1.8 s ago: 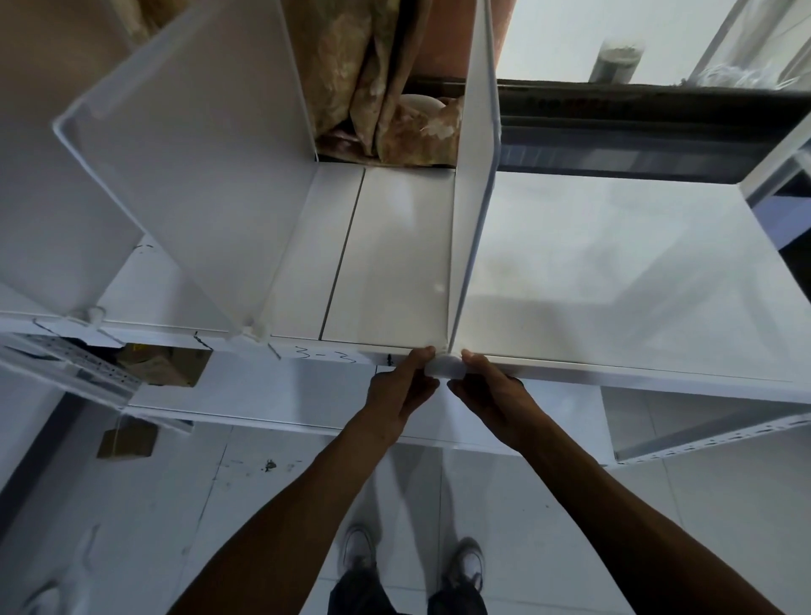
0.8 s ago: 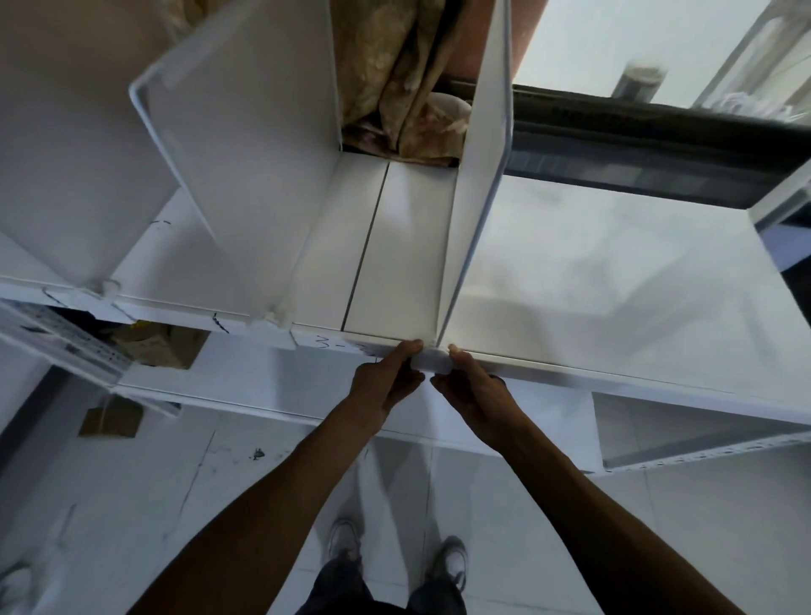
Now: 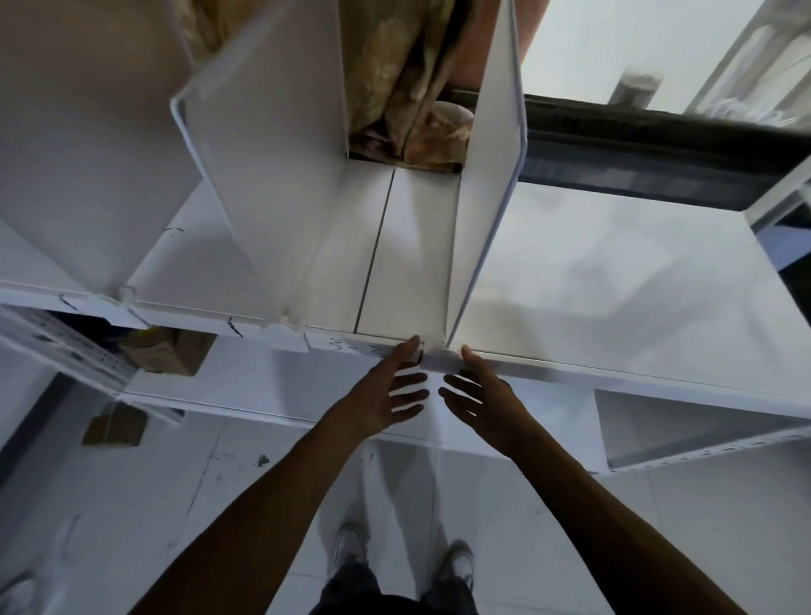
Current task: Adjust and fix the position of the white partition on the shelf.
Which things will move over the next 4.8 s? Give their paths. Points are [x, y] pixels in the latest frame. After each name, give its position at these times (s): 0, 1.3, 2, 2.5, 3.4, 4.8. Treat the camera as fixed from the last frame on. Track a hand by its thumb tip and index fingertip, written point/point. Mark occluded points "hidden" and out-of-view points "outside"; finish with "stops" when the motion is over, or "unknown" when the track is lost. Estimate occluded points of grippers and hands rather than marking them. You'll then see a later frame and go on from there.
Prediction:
white partition panel: [272, 158] [272, 158] [272, 158] [272, 158] [278, 146] [241, 142]
left hand: [417, 347]/[425, 367] [198, 331]/[229, 351] [237, 323]/[260, 349] [258, 323]/[277, 348] [272, 324]/[285, 338] [238, 319]/[248, 334]
right hand: [465, 355]/[453, 366] [275, 341]/[287, 365] [289, 327]/[292, 357] [295, 324]/[298, 357] [294, 323]/[299, 347] [260, 318]/[277, 332]

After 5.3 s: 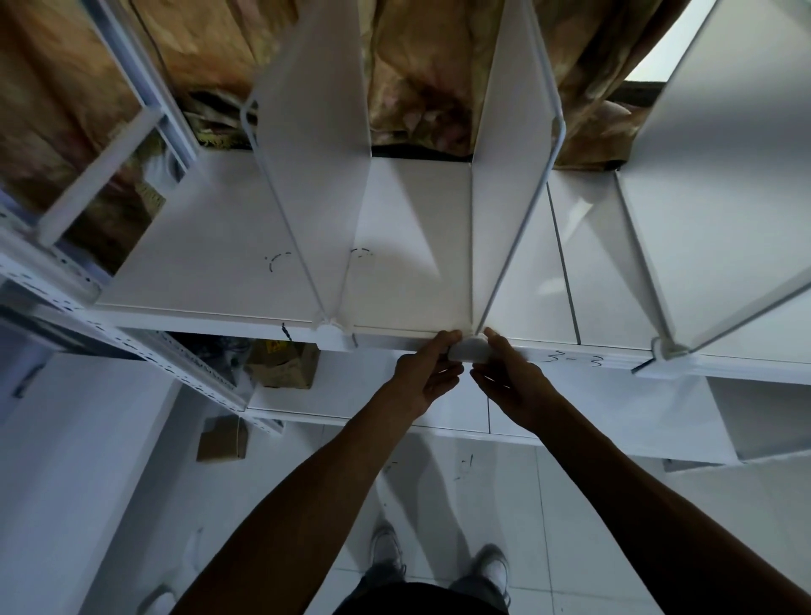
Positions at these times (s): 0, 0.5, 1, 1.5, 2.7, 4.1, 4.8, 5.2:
white partition panel: [314, 155] [314, 155] [314, 155] [314, 155] [314, 155] [324, 155] [294, 152] [284, 154]
left hand: [458, 336]/[459, 349] [447, 344]/[446, 366] [376, 371]/[384, 387] [280, 386]/[305, 401] [302, 329]/[317, 353] [322, 324]/[330, 336] [298, 323]/[305, 334] [290, 321]/[298, 333]
right hand: [484, 337]/[479, 350] [486, 349]/[481, 367] [457, 380]/[444, 406] [365, 396]/[363, 419] [336, 329]/[345, 358] [343, 324]/[346, 338] [322, 323]/[322, 331] [314, 323]/[311, 327]

